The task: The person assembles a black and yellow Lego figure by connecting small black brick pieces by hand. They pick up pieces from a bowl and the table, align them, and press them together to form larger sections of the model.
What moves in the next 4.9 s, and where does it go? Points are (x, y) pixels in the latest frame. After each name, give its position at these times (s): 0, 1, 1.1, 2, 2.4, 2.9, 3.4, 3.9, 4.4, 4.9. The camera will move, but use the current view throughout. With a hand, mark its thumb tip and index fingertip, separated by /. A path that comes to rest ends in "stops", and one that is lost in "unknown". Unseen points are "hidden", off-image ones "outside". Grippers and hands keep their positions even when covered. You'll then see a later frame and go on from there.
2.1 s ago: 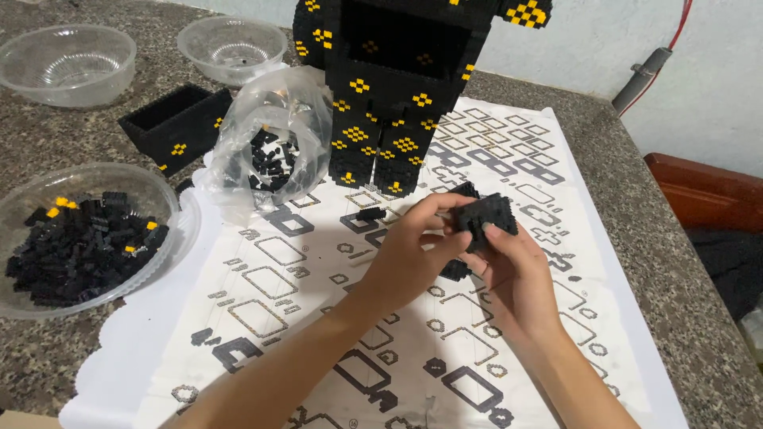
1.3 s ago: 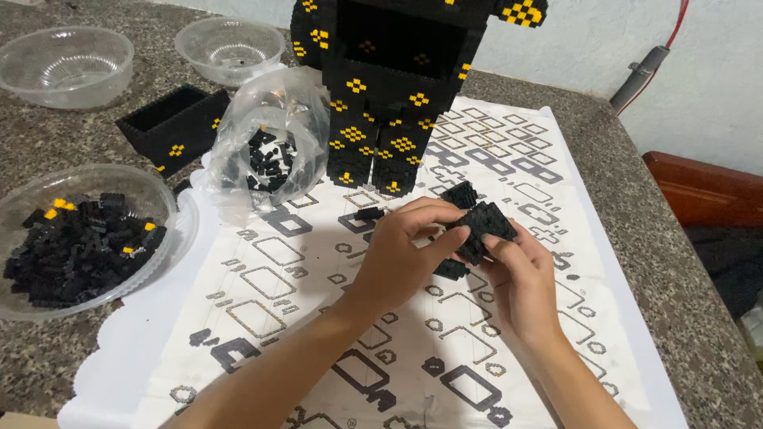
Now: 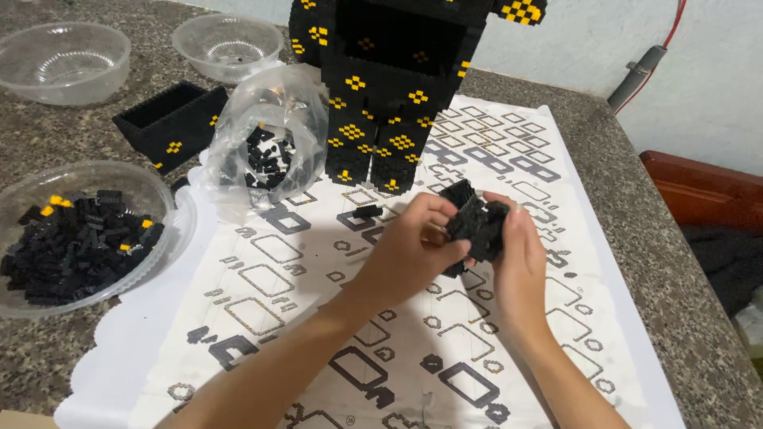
large black brick assembly: (479, 228) (480, 245) (480, 244) (476, 227) (471, 229) (471, 230) (468, 223) (471, 210) (472, 214) (466, 218)
left hand: (469, 246)/(460, 218) (478, 257)/(477, 251) (478, 256)/(476, 251) (463, 219)/(464, 224) (456, 198)/(457, 203) (471, 200)/(460, 210) (461, 214)/(457, 188) (455, 208)/(453, 183) (454, 231)/(465, 191) (458, 231)/(471, 196)
right hand: (518, 215)/(483, 201) (523, 220)/(483, 233) (525, 221)/(482, 232) (520, 212)/(479, 202) (496, 215)/(456, 229) (498, 214)/(456, 236) (488, 227)/(465, 222) (479, 232)/(478, 208) (473, 240)/(489, 188) (470, 244)/(484, 189)

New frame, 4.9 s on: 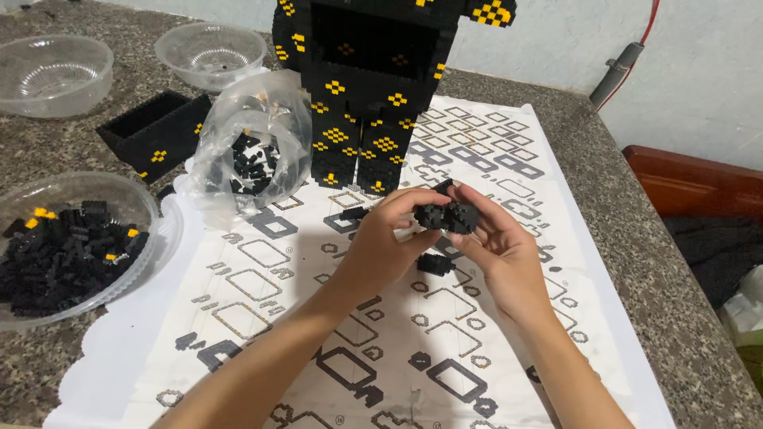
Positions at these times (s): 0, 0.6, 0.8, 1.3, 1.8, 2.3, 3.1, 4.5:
large black brick assembly: (447, 217) (455, 224) (459, 226) (432, 206) (455, 204) (460, 202) (460, 200) (487, 194)
left hand: (439, 230)/(450, 195) (436, 236)/(449, 191) (441, 237)/(453, 195) (437, 231)/(429, 204) (446, 236)/(443, 194) (450, 242)/(452, 207) (428, 227)/(428, 205) (422, 224)/(425, 217)
right hand: (452, 243)/(464, 188) (461, 237)/(471, 191) (463, 234)/(471, 192) (450, 237)/(454, 196) (456, 233)/(465, 196) (468, 221)/(465, 189) (480, 223)/(484, 201) (510, 202)/(487, 196)

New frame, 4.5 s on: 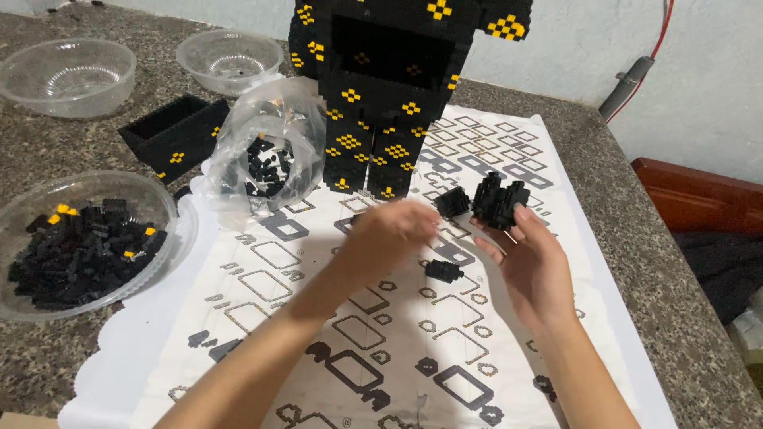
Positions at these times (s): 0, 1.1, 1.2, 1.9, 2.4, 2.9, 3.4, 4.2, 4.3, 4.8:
large black brick assembly: (498, 201) (477, 217) (473, 217) (456, 224) (450, 227) (492, 206) (490, 207) (483, 210) (483, 210) (475, 214)
small flat black brick piece: (444, 271) (441, 216) (438, 217) (409, 215) (406, 217) (408, 207) (416, 209) (411, 228) stops
left hand: (433, 230)/(436, 223) (434, 212)/(441, 198) (431, 212)/(439, 198) (433, 222)/(439, 208) (428, 225)/(436, 208) (426, 206)/(432, 203) (435, 209)/(435, 202) (429, 214)/(429, 228) stops
right hand: (521, 211)/(498, 204) (519, 226)/(479, 209) (511, 231)/(475, 205) (458, 267)/(466, 202) (457, 270)/(460, 205) (519, 210)/(489, 201) (518, 211)/(484, 208) (510, 215)/(477, 210) (510, 215)/(477, 211) (501, 218)/(467, 217)

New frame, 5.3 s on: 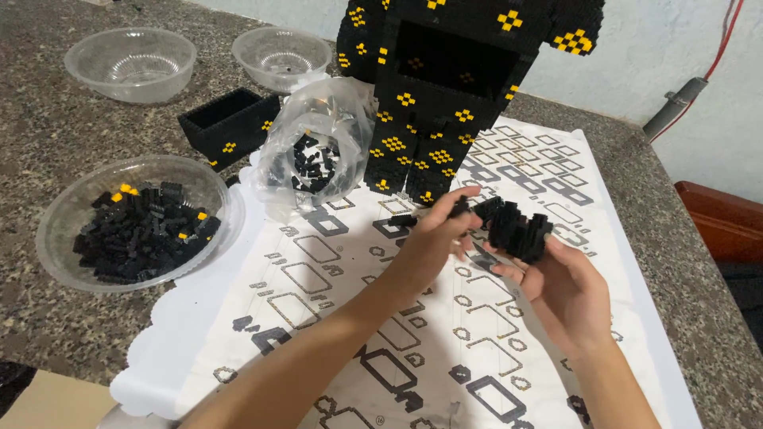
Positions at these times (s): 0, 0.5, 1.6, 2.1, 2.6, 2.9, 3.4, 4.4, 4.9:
large black brick assembly: (519, 232) (516, 237) (527, 250) (532, 253) (530, 249) (530, 249) (532, 244) (532, 244) (546, 238)
small flat black brick piece: (459, 211) (478, 227) (460, 225) (466, 218) (469, 213) (468, 210) (478, 214) (472, 237) (489, 241)
left hand: (472, 216)/(475, 193) (500, 247)/(492, 204) (484, 236)/(475, 218) (477, 236)/(463, 212) (473, 219)/(469, 217) (472, 215)/(470, 214) (483, 227)/(476, 204) (447, 231)/(472, 220) (465, 242)/(479, 238)
right hand: (554, 238)/(505, 226) (565, 245)/(520, 225) (520, 254)/(505, 227) (517, 259)/(508, 224) (521, 251)/(503, 240) (520, 251)/(507, 229) (512, 261)/(505, 234) (512, 263)/(509, 223) (527, 249)/(524, 215)

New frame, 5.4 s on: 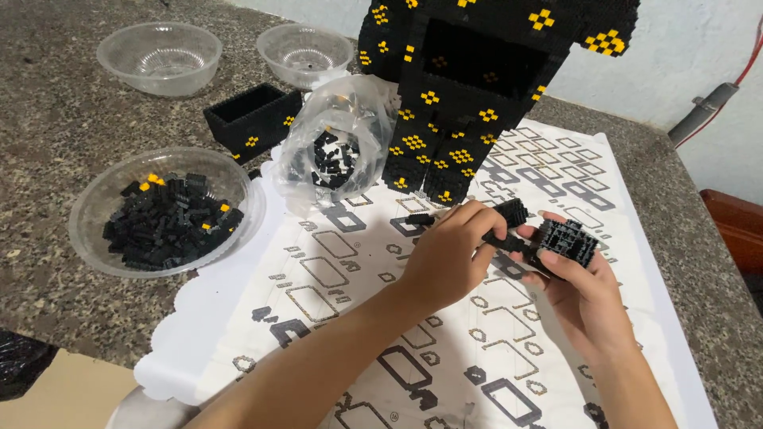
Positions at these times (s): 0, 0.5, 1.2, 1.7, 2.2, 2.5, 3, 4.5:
large black brick assembly: (564, 244) (560, 246) (558, 247) (554, 251) (563, 246) (562, 244) (549, 247) (524, 238)
small flat black brick piece: (505, 242) (505, 244) (505, 245) (503, 243) (500, 258) (508, 272) (502, 292) (502, 292)
left hand: (481, 245)/(498, 238) (480, 247)/(495, 238) (480, 248)/(502, 237) (478, 247)/(503, 233) (497, 266)/(504, 251) (499, 277)/(513, 266) (532, 303)/(519, 273) (518, 240)/(526, 205)
right hand: (545, 254)/(546, 221) (541, 257)/(539, 220) (537, 261)/(539, 219) (589, 228)/(534, 219) (595, 226)/(558, 211) (592, 229)/(563, 211) (584, 229)/(543, 216) (510, 277)/(541, 219)

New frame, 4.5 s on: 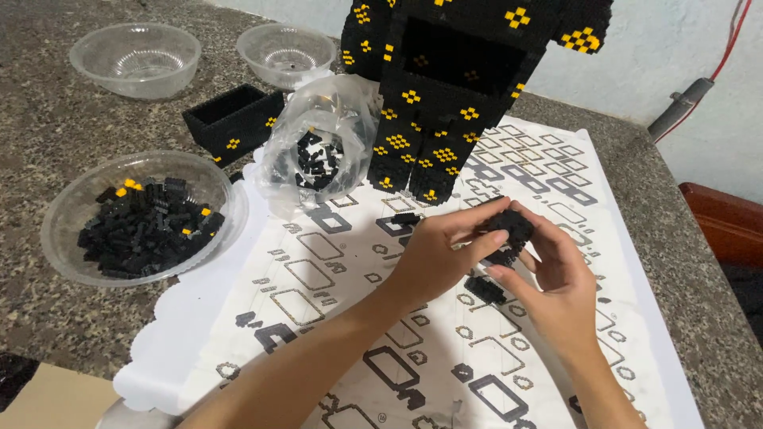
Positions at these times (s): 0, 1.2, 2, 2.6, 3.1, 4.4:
large black brick assembly: (504, 235) (494, 257) (501, 257) (534, 251) (551, 245) (474, 256)
narrow black brick section: hidden hidden hidden (478, 216) (492, 219) (451, 189)
left hand: (499, 237)/(506, 202) (501, 251)/(504, 226) (513, 232)/(513, 232) (474, 186)/(499, 204) (482, 193)/(515, 205) (464, 191)/(462, 167)
right hand: (492, 274)/(521, 215) (511, 277)/(499, 235) (516, 262)/(505, 239) (566, 238)/(519, 226) (585, 225)/(539, 236) (462, 286)/(478, 231)

